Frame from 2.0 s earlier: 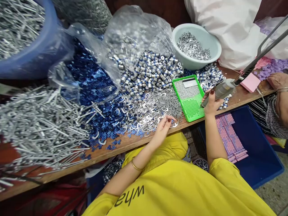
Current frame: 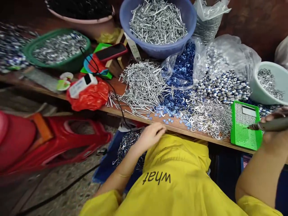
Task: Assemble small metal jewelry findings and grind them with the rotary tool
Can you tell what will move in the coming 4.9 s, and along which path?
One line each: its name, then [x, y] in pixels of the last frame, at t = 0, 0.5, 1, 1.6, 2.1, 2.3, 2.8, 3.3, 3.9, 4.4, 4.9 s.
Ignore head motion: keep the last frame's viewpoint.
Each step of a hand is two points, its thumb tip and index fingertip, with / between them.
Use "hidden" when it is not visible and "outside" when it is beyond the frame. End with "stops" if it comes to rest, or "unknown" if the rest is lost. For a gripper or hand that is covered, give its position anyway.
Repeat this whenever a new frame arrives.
silver metal pin with findings: hidden hidden hidden hidden hidden hidden hidden hidden [141, 100] [170, 97] [186, 109]
left hand: [159, 130]/[161, 131] [150, 104]/[152, 100] [155, 105]/[158, 104] [149, 134]/[153, 135] [184, 125]/[189, 118] [151, 104]/[146, 94] [141, 98]/[136, 91] [142, 97]/[141, 93] [144, 99]/[144, 95] [173, 101]/[173, 94] [184, 110]/[186, 109]

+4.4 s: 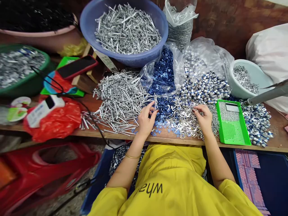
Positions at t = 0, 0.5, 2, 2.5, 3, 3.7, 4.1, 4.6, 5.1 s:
silver metal pin with findings: [153, 107] [169, 119] [182, 125] [172, 117] [171, 119] [175, 126] [155, 125] [150, 125] [154, 127]
silver and blue bead: hidden hidden hidden hidden [192, 100] [179, 126] hidden hidden hidden
small blue flower charm: hidden hidden hidden hidden hidden hidden hidden [167, 107] [157, 127]
left hand: [157, 111]/[156, 104] [167, 121]/[170, 119] [178, 127]/[183, 126] [173, 122]/[176, 117] [169, 121]/[173, 120] [175, 129]/[177, 129] [154, 125]/[158, 126] [148, 126]/[154, 124] [152, 127]/[157, 123]
right hand: [195, 110]/[194, 108] [179, 117]/[176, 115] [190, 127]/[186, 124] [185, 112]/[184, 107] [193, 104]/[191, 99] [179, 130]/[177, 126] [169, 110]/[167, 109] [166, 107]/[166, 105] [162, 123]/[158, 121]

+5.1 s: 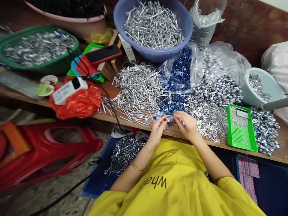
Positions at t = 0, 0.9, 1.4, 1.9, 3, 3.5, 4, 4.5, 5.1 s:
silver metal pin with findings: [168, 119] [181, 130] [177, 125] [187, 143] [179, 123] [181, 136] [188, 145] [188, 129] [185, 122]
small blue flower charm: [172, 119] [182, 130] hidden hidden hidden hidden hidden hidden hidden
left hand: [167, 119]/[170, 117] [180, 130]/[183, 126] [176, 125]/[181, 125] [188, 139]/[189, 147] [180, 126]/[181, 124] [182, 137]/[179, 132] [187, 145]/[190, 142] [187, 130]/[190, 129] [186, 122]/[188, 122]
right hand: [177, 117]/[174, 114] [186, 136]/[184, 133] [198, 115]/[198, 115] [193, 138]/[192, 139] [198, 117]/[195, 116] [190, 133]/[191, 126] [194, 140]/[197, 135] [196, 113]/[194, 113] [195, 128]/[189, 124]

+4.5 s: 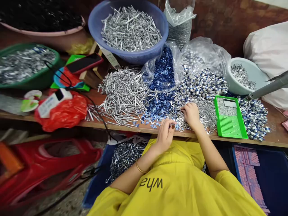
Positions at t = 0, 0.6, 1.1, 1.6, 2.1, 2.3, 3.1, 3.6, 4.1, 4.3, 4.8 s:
gray corded rotary tool: [271, 88] [271, 88] [271, 88] [271, 88] [271, 88] [271, 88] [271, 88] [271, 88] [271, 88] outside [284, 113]
silver metal pin with findings: [173, 125] [171, 119] [172, 123] [159, 123] [147, 123] [148, 123] [149, 127] [161, 133] [189, 124] [199, 124] [206, 124]
small blue flower charm: hidden hidden hidden hidden hidden [159, 125] [159, 129] [162, 133] hidden hidden hidden
left hand: [172, 126]/[175, 125] [171, 119]/[175, 119] [173, 122]/[176, 124] [158, 121]/[162, 123] [146, 121]/[151, 121] [148, 120]/[151, 122] [147, 126]/[154, 128] [161, 137]/[168, 130] [190, 126]/[192, 125] [200, 125]/[201, 125] [208, 123]/[207, 128]
right hand: [184, 109]/[183, 110] [180, 123]/[173, 120] [178, 132]/[172, 136] [168, 125]/[165, 120] [161, 110]/[161, 110] [161, 125]/[160, 126] [161, 132]/[159, 127] [167, 137]/[165, 137] [266, 81]/outside [262, 87]/[262, 81] [261, 113]/[253, 113]

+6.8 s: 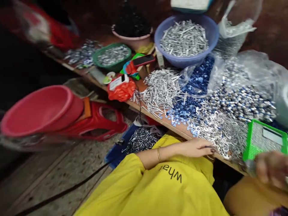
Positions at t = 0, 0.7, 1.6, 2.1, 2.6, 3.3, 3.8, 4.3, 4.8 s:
silver metal pin with findings: hidden hidden hidden [170, 107] [174, 113] [192, 126] [199, 134] [197, 132] [191, 127]
left hand: [210, 151]/[210, 155] [161, 114]/[163, 114] [164, 105]/[161, 104] [172, 108]/[170, 104] [174, 113]/[174, 112] [191, 127]/[190, 128] [200, 135]/[199, 141] [198, 132]/[198, 137] [191, 128]/[194, 129]

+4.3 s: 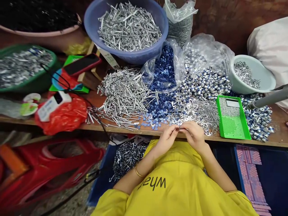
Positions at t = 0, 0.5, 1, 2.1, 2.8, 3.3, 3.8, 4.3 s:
silver metal pin with findings: [178, 128] [172, 125] [173, 120] [171, 128] [145, 124] [150, 123] [157, 128] [177, 139]
left hand: [179, 128]/[181, 132] [171, 126]/[175, 125] [173, 121]/[177, 123] [169, 127]/[172, 129] [143, 123]/[151, 122] [147, 122]/[155, 122] [157, 126]/[163, 125] [179, 137]/[180, 140]
right hand: [182, 131]/[180, 128] [184, 100]/[186, 100] [186, 100]/[187, 99] [174, 132]/[171, 126] [157, 117]/[158, 115] [159, 115]/[157, 116] [162, 134]/[157, 132] [178, 144]/[178, 141]

